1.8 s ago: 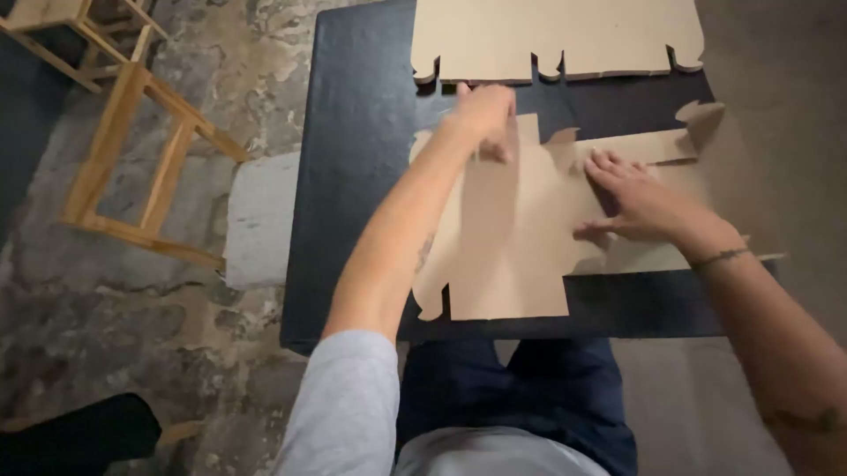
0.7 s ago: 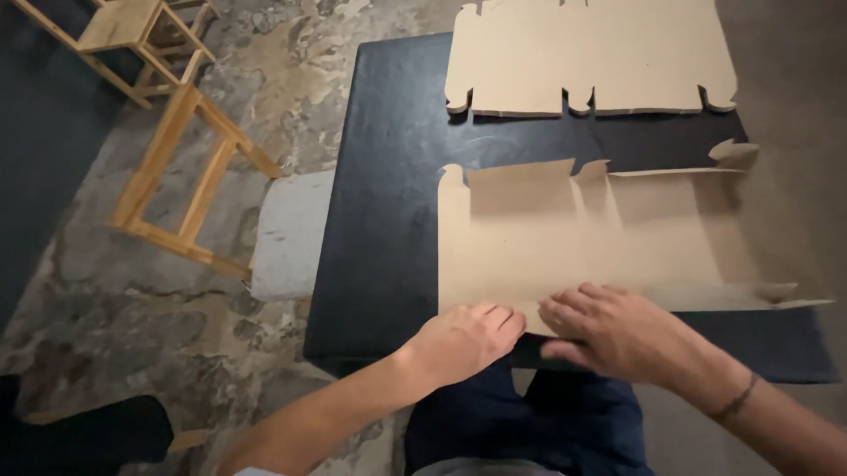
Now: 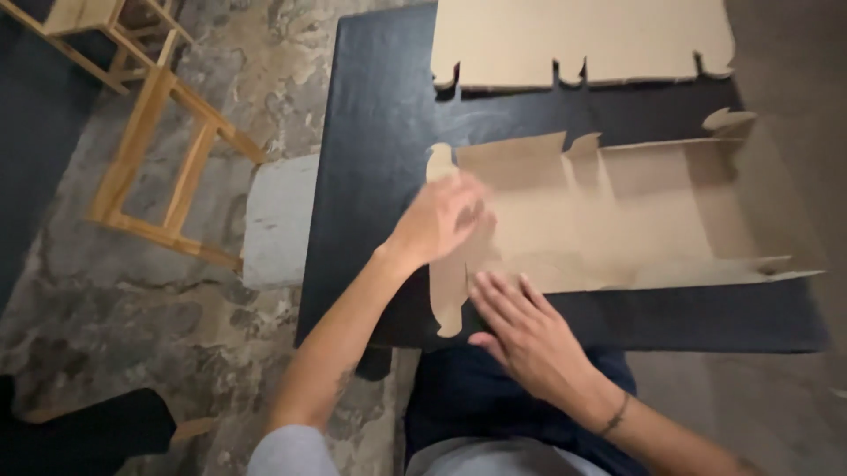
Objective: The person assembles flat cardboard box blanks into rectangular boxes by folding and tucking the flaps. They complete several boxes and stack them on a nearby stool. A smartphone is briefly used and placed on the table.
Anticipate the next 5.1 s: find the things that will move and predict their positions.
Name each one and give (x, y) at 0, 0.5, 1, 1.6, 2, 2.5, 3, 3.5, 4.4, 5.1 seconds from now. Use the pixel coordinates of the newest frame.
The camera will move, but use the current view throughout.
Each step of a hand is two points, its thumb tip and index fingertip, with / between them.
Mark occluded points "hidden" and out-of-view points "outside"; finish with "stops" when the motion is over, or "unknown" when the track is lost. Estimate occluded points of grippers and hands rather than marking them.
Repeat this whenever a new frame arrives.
brown cardboard box blank: (589, 218) (508, 183) (514, 173) (510, 141) (475, 201) (473, 223) (459, 230) (451, 225) (460, 216) (443, 194)
left hand: (478, 215)/(485, 196) (468, 286)/(464, 261) (485, 290)/(488, 274) (466, 276)/(453, 261) (516, 348)/(527, 335) (562, 190)/(580, 186) (559, 186)/(570, 175) (561, 191)/(568, 170) (499, 307)/(497, 301) (504, 281)/(513, 272)
right hand: (471, 342)/(472, 284) (558, 318)/(567, 266) (556, 298)/(563, 266) (592, 262)/(607, 239) (646, 239)/(632, 220) (641, 223)/(640, 207) (615, 201)/(605, 188) (613, 198)/(605, 182) (577, 346)/(562, 327) (551, 281)/(560, 253)

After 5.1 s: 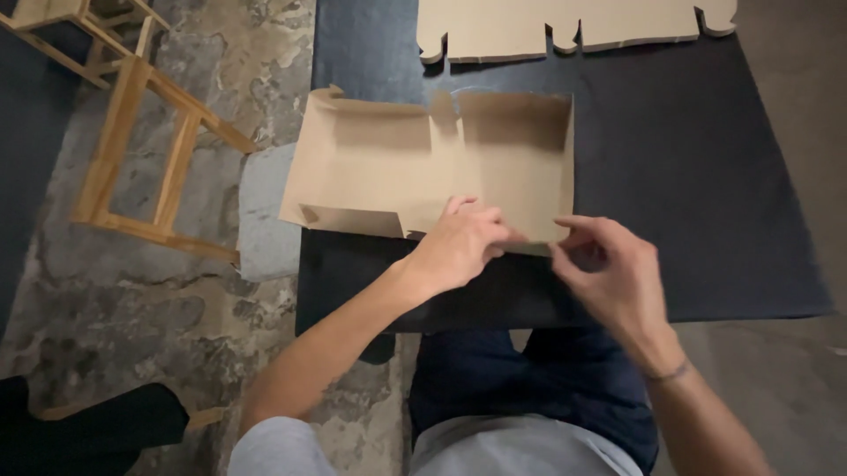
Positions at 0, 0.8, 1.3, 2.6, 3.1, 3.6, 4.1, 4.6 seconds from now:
brown cardboard box blank: (437, 169) (554, 165) (541, 163) (531, 206) (521, 217) (506, 220) (507, 259) (509, 259)
left hand: (502, 255)/(511, 246) (492, 236)/(481, 240) (476, 231)/(483, 228) (457, 152)/(475, 130) (503, 126)/(529, 73) (572, 150)/(600, 139) (596, 244)/(599, 212) (608, 211)/(641, 207)
right hand: (549, 252)/(558, 223) (556, 244)/(554, 238) (513, 230)/(502, 206) (509, 136)/(499, 135) (656, 163)/(652, 112) (652, 162)/(644, 148) (644, 295)/(648, 241) (676, 269)/(675, 241)

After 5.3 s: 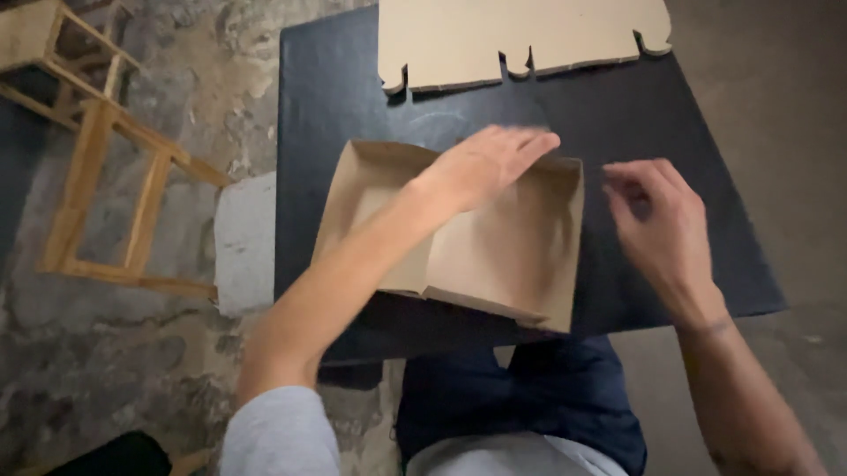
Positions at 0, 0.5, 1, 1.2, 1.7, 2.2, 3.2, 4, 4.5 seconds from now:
brown cardboard box blank: (450, 235) (450, 222) (434, 207) (429, 204) (466, 180) (501, 191) (498, 199) (425, 280) (316, 206)
left hand: (506, 168)/(553, 136) (493, 300)/(511, 286) (473, 275)/(493, 269) (474, 277)/(493, 263) (406, 145)/(402, 127) (419, 176)/(418, 153) (423, 253)/(417, 208) (425, 347)/(430, 310) (324, 253)/(318, 227)
right hand: (612, 193)/(608, 174) (566, 325)/(558, 307) (524, 283)/(533, 268) (531, 268)/(547, 251) (511, 220)/(541, 189) (565, 172)/(560, 145) (584, 265)/(583, 204) (525, 344)/(511, 297) (509, 341)/(496, 316)

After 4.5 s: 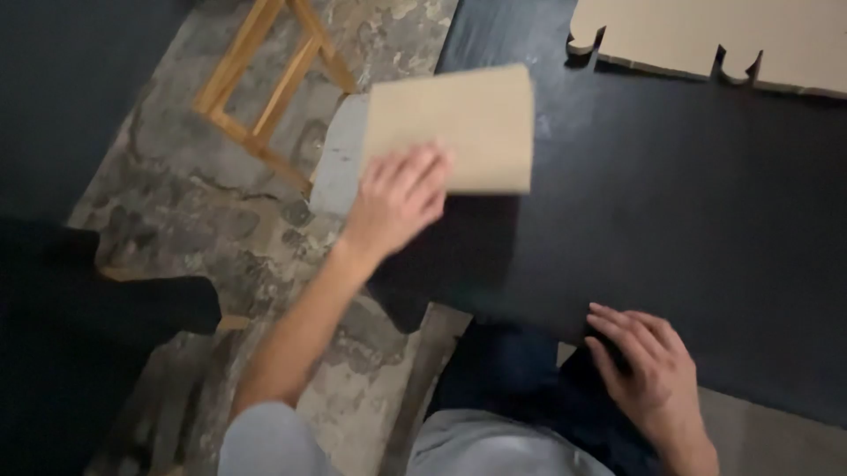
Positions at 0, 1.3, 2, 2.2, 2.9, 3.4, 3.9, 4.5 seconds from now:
brown cardboard box blank: (450, 132) (364, 144) (336, 163) (341, 163) (351, 143) stops
brown cardboard box blank: (728, 36) (728, 36) (728, 36) (728, 36) (728, 36) outside (657, 88) (562, 185)
wooden chair with gray seat: (307, 116) (305, 111) (283, 123) stops
left hand: (441, 184)/(450, 155) (227, 120)/(212, 120) (335, 204)/(292, 178) (328, 212)/(314, 179) (380, 207)/(358, 172) (441, 263)/(431, 237) (589, 219)/(604, 172) (619, 258)/(630, 197)
right hand: (595, 345)/(594, 315) (695, 332)/(685, 314) (594, 346)/(595, 324) (588, 333)/(592, 326) (785, 91)/(816, 31) (816, 60)/(810, 51) (725, 174)/(719, 148) (680, 272)/(698, 218)

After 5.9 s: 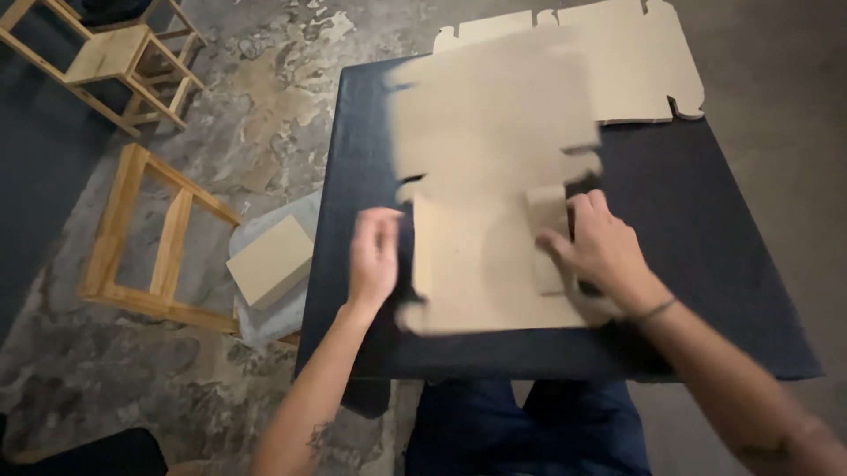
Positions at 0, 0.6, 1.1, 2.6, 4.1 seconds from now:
brown cardboard box blank: (496, 185) (520, 187) (518, 184) (499, 270) (502, 213)
left hand: (397, 228)/(403, 218) (472, 343)/(466, 260) (466, 283)/(454, 265) (423, 353)/(449, 314) (467, 263)/(451, 214)
right hand: (542, 236)/(568, 214) (539, 307)/(543, 266) (552, 296)/(542, 273) (591, 335)/(555, 290) (539, 260)/(540, 227)

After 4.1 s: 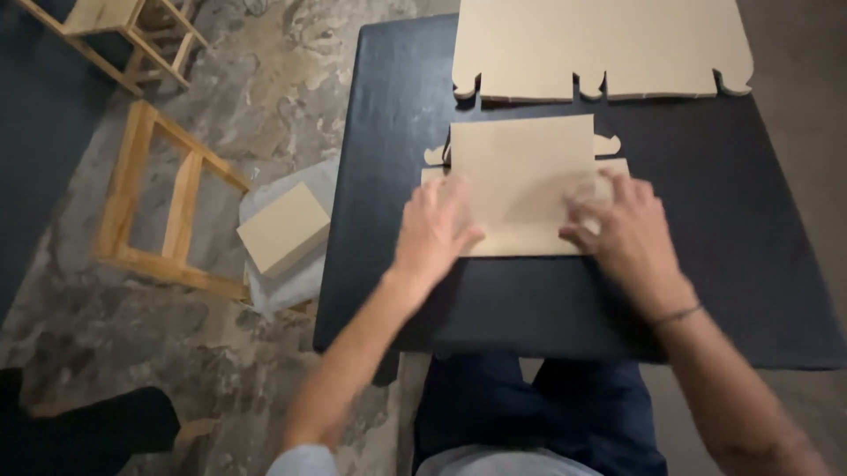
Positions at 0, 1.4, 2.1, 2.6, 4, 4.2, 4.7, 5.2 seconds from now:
brown cardboard box blank: (521, 188) (529, 276) (576, 233) (602, 233) (615, 226) (612, 229) (588, 179) (516, 189)
left hand: (486, 238)/(471, 187) (448, 288)/(472, 272) (529, 297)/(516, 225) (555, 187)/(552, 136) (513, 286)/(522, 244) (494, 267)/(506, 208) (461, 195)/(463, 187) (465, 298)/(464, 282)
right hand: (560, 236)/(563, 202) (602, 292)/(566, 263) (573, 213)/(575, 162) (626, 253)/(636, 170) (550, 281)/(541, 261) (529, 296)/(523, 267) (495, 332)/(518, 303) (551, 306)/(554, 297)

